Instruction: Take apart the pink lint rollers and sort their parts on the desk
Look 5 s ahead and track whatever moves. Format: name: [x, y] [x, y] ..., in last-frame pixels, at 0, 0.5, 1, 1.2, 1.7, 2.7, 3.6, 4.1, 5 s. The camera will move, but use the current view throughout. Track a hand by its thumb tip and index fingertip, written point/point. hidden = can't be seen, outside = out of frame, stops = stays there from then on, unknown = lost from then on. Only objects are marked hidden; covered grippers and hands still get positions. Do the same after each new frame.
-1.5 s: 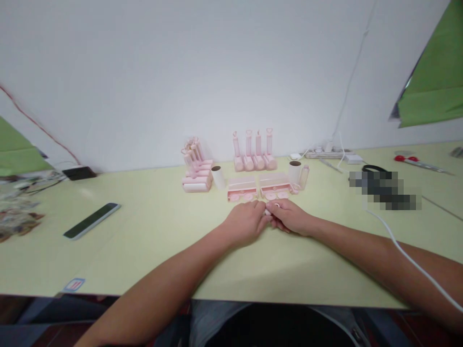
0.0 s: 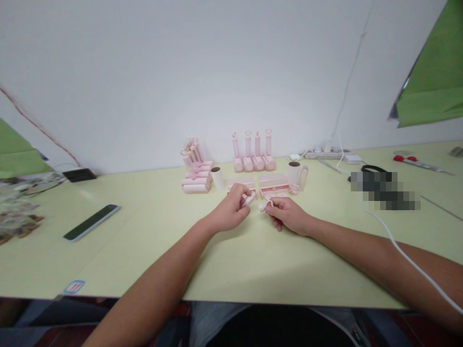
translucent pink handle sleeve: [247, 200] [244, 200] [245, 201] [247, 202] [252, 199] [251, 192] [247, 195] [219, 182] [222, 182]
small pink handle insert: [265, 207] [265, 207] [265, 207] [265, 207] [262, 215] [260, 220] [262, 214] stops
left hand: [247, 209]/[252, 199] [241, 211]/[252, 195] [239, 209]/[247, 200] [241, 210]/[248, 201] [248, 208]/[252, 192] [255, 200]/[249, 192] [250, 204]/[247, 200] [223, 186]/[219, 185] [258, 213]/[257, 207]
right hand: [264, 208]/[270, 214] [265, 210]/[270, 215] [265, 209]/[270, 216] [267, 211]/[268, 213] [266, 218]/[263, 220] [266, 225]/[259, 224] [263, 216]/[273, 222] stops

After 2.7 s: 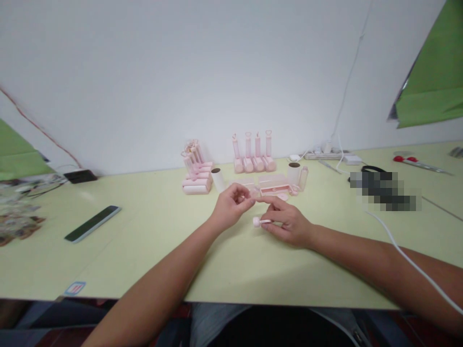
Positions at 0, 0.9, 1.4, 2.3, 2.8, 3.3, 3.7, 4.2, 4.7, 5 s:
translucent pink handle sleeve: [251, 193] [247, 196] [220, 183] stops
small pink handle insert: [260, 222] [262, 216] [262, 218] [263, 216] [242, 207] [216, 191] [217, 193] hidden hidden hidden
left hand: [255, 201]/[249, 194] [250, 205]/[247, 201] [223, 187]/[220, 186] [258, 214]/[257, 208] [241, 210]/[237, 212] [218, 193]/[215, 194] [219, 192]/[217, 194] [214, 169]/[214, 170] [240, 141]/[239, 126] [237, 141]/[238, 137]
right hand: [266, 226]/[260, 226] [263, 217]/[273, 224] [263, 219]/[274, 224] [263, 219]/[273, 225] [264, 221]/[264, 223] stops

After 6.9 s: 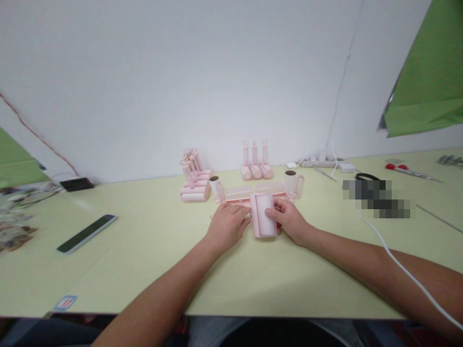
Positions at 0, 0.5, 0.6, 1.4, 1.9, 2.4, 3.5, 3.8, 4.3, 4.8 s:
pink lint roller frame: [255, 216] [241, 209] [239, 207] [239, 203] [256, 219] [257, 229] [259, 233] [259, 234] [257, 236] hidden
translucent pink roller cover: [266, 215] [274, 206] [276, 207] [275, 210] [279, 209] [285, 207] stops
white adhesive paper roll: [265, 215] [250, 206] [248, 204] [248, 198] [266, 216] [263, 225] [268, 229] [267, 234] [270, 230] [270, 218]
left hand: [249, 220]/[251, 212] [236, 212]/[238, 206] [235, 210]/[236, 204] [238, 209]/[237, 203] [251, 222]/[252, 215] [263, 218]/[257, 213] [272, 215]/[257, 217] [276, 217]/[254, 222] [278, 213]/[259, 221] [260, 211]/[249, 221]
right hand: [265, 210]/[265, 209] [271, 203]/[272, 204] [274, 205]/[273, 199] [281, 217]/[272, 205] [267, 221]/[262, 207] [263, 239]/[260, 226] [264, 240]/[259, 228] [265, 247]/[259, 231] [266, 247]/[260, 230] [265, 232]/[262, 215]

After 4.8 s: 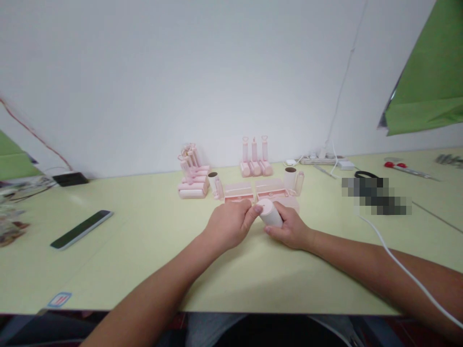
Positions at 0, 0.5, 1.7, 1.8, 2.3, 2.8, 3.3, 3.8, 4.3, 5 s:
white adhesive paper roll: [271, 215] [269, 219] [274, 221] [274, 221] [271, 211] [265, 210] [263, 204] [262, 201] [253, 192] [252, 190]
round pink end cap: hidden hidden hidden hidden hidden hidden [284, 201] [283, 197] [291, 219] [295, 220]
round pink end cap: [265, 206] [256, 214] [255, 221] [255, 220] [250, 212] [244, 210] [243, 206] [242, 205] [234, 199] [232, 197]
left hand: [261, 208]/[249, 218] [253, 216]/[249, 217] [256, 227]/[258, 219] [255, 227]/[258, 218] [252, 218]/[254, 207] [247, 213]/[250, 205] [246, 210]/[247, 202] [245, 206]/[246, 200] [238, 200]/[239, 194] [236, 199]/[237, 194]
right hand: [265, 229]/[261, 212] [270, 232]/[261, 218] [277, 233]/[268, 215] [277, 233]/[268, 215] [279, 216]/[272, 201] [284, 213]/[271, 202] [282, 202]/[278, 196] [283, 196]/[280, 189] [298, 224]/[295, 226] [301, 206]/[306, 211]

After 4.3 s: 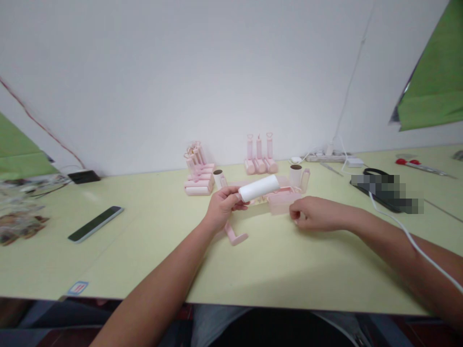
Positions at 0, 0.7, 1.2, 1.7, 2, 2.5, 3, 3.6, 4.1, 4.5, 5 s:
pink lint roller frame: [231, 232] [231, 232] [231, 232] [231, 232] [231, 232] [231, 232] [231, 232] [231, 225] [258, 210] [296, 217] [292, 226]
white adhesive paper roll: [258, 188] [257, 186] [263, 192] [279, 189] [305, 174] [312, 191] stops
round pink end cap: [239, 195] [238, 193] [243, 197] [257, 201] [263, 205] [273, 212] [283, 220] [283, 220] [283, 220] hidden hidden
translucent pink handle sleeve: hidden hidden hidden hidden [208, 235] [208, 235] [213, 233] [218, 231] [239, 216] [273, 219] [271, 224]
left hand: [243, 196]/[245, 191] [241, 195]/[242, 190] [246, 198]/[249, 193] [257, 203]/[262, 196] [270, 226]/[272, 216] [285, 228]/[283, 227] [259, 208]/[257, 210] [221, 235]/[216, 233] [245, 223]/[239, 223] [283, 228]/[269, 216] [280, 233]/[263, 230]
right hand: [303, 221]/[300, 223] [306, 203]/[312, 208] [294, 194]/[297, 195] [296, 186]/[295, 187] [315, 166]/[317, 162] [309, 180]/[318, 184] [308, 183]/[318, 185] [301, 228]/[301, 229] [283, 228]/[278, 224] [287, 213]/[277, 209] [285, 221]/[276, 219]

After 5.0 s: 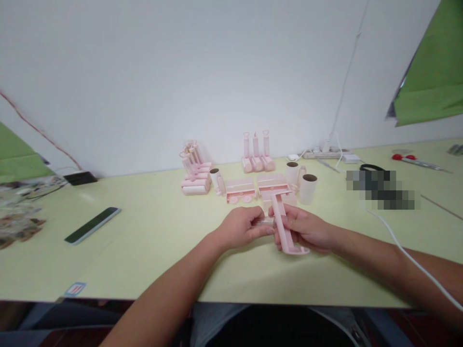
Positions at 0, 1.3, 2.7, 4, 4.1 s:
pink lint roller frame: [281, 226] hidden [275, 218] [282, 212] [282, 212]
translucent pink handle sleeve: [265, 223] [246, 196] [250, 199] [277, 206] [278, 206]
small pink handle insert: hidden [250, 192] [254, 195] [258, 213] [259, 213]
left hand: [275, 232]/[258, 229] [249, 197]/[239, 210] [256, 202]/[243, 212] [271, 222]/[268, 218] [271, 222]/[267, 218]

